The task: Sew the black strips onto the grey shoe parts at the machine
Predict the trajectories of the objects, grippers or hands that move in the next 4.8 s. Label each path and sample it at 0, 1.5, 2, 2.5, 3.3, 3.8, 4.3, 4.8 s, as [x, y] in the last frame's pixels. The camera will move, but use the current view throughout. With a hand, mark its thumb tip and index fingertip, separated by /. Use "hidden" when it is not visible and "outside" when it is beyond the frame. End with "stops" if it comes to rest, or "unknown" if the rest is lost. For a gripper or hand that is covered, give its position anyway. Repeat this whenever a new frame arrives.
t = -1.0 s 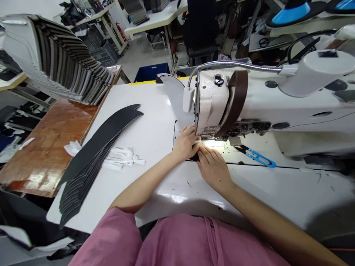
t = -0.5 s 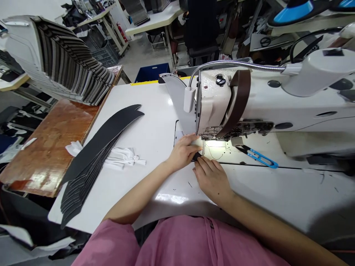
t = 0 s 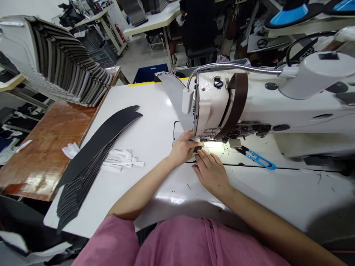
grey and black shoe part with orange piping: hidden outside [283, 191] [154, 161] [156, 164] [181, 194] [185, 193] [193, 189]
curved black strip: [98, 140] [98, 140] [98, 140] [98, 140] [78, 145] [141, 144] [152, 142] [160, 138]
right hand: [194, 165]/[195, 155] outside unknown

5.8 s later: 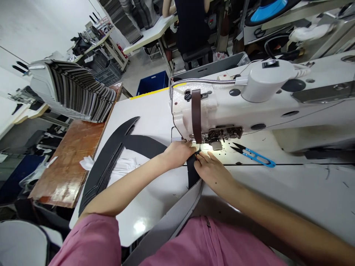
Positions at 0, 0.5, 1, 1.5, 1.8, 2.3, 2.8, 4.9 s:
grey and black shoe part with orange piping: [193, 192] [186, 195] [182, 195] [182, 191] [188, 189] [189, 176] [181, 140] [165, 84]
curved black strip: [153, 147] [159, 149] [161, 156] [164, 159] [165, 158] [173, 176] hidden hidden
left hand: [185, 154]/[191, 152] [193, 154]/[193, 153] [195, 157]/[195, 154] [194, 158]/[194, 157] [193, 159]/[194, 157] [192, 159]/[195, 156] [194, 161]/[196, 160] [186, 137]/[185, 139]
right hand: [201, 166]/[198, 166] [200, 166]/[196, 159] [197, 169]/[195, 163] [196, 170]/[194, 164] [197, 172]/[194, 164] [196, 171]/[193, 164] [198, 170]/[195, 164] outside

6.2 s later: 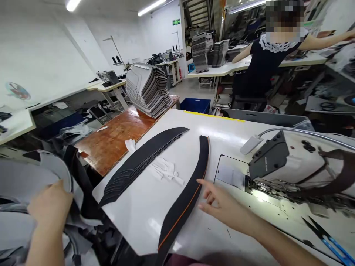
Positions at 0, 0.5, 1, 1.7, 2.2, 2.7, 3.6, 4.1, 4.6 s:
grey and black shoe part with orange piping: [184, 203] [183, 197] [212, 213] [221, 239] [230, 246] [236, 245] [242, 244] [242, 244] [228, 241]
curved black strip: [141, 155] [138, 155] [160, 147] [213, 180] [218, 173] [222, 169] [222, 169] [228, 173] [228, 179]
left hand: [68, 187]/[69, 178] [180, 134]/[174, 131] [175, 137]/[175, 125] [235, 199]/[240, 197] [234, 194]/[243, 194] [242, 194]/[249, 194] [244, 191]/[248, 192] [244, 191]/[246, 192] [249, 199]/[246, 195]
right hand: [203, 202]/[200, 183] [210, 160]/[209, 159] [234, 192]/[226, 193] [237, 209]/[228, 207] [244, 217]/[235, 213] [251, 218]/[240, 211] [260, 214]/[246, 207] [259, 211]/[249, 198] [250, 221]/[245, 206]

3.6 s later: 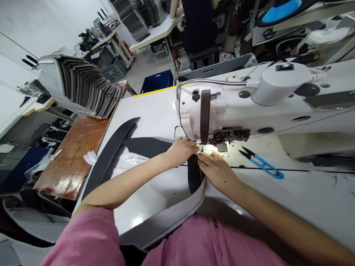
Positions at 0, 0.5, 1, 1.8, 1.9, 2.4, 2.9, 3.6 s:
grey and black shoe part with orange piping: [195, 194] [195, 193] [184, 197] [189, 192] [190, 189] [192, 178] [184, 142] [182, 134]
curved black strip: [155, 147] [158, 149] [163, 153] [167, 156] [167, 158] [174, 176] hidden hidden
left hand: [192, 152]/[198, 151] [192, 153]/[196, 152] [197, 157]/[197, 154] [196, 161]/[197, 158] [196, 161]/[197, 159] [195, 159]/[197, 157] [194, 162]/[199, 157] [194, 156]/[196, 158]
right hand: [206, 164]/[198, 163] [206, 162]/[199, 155] [200, 173]/[196, 163] [201, 171]/[196, 163] [202, 170]/[197, 162] [201, 170]/[197, 162] [202, 172]/[197, 164] [200, 172]/[195, 164]

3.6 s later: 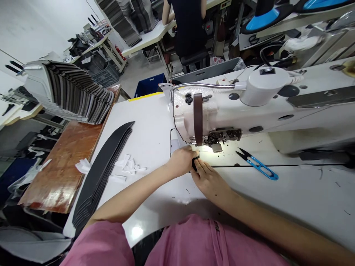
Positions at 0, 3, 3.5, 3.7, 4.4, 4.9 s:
grey and black shoe part with orange piping: hidden [171, 128] [153, 182] [156, 183] [183, 198] [188, 196]
curved black strip: [99, 166] [99, 166] [85, 173] [82, 167] [153, 145] [155, 143]
left hand: [191, 158]/[193, 160] [96, 149]/[95, 145] [123, 132]/[117, 126] [130, 133]/[136, 127] [182, 159]/[191, 153] [181, 158]/[193, 153]
right hand: [198, 174]/[192, 166] [159, 163]/[153, 138] [169, 147]/[162, 143] [164, 139]/[166, 138] [190, 171]/[188, 172] [193, 171]/[190, 171]

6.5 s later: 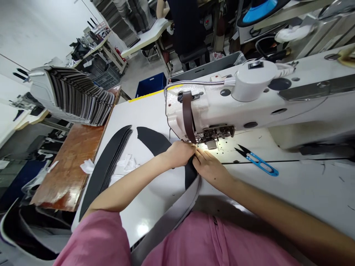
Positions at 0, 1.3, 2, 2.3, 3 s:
grey and black shoe part with orange piping: [191, 191] [185, 191] [188, 180] [179, 145] [176, 142]
curved black strip: [159, 143] [163, 158] [172, 178] [180, 176] hidden
left hand: [189, 153]/[191, 152] [192, 158]/[193, 157] [189, 161]/[193, 156] [191, 161]/[195, 159] [190, 159]/[193, 157]
right hand: [197, 161]/[195, 158] [196, 170]/[192, 163] [197, 173]/[192, 166] [198, 172]/[194, 165] [196, 169]/[192, 161]

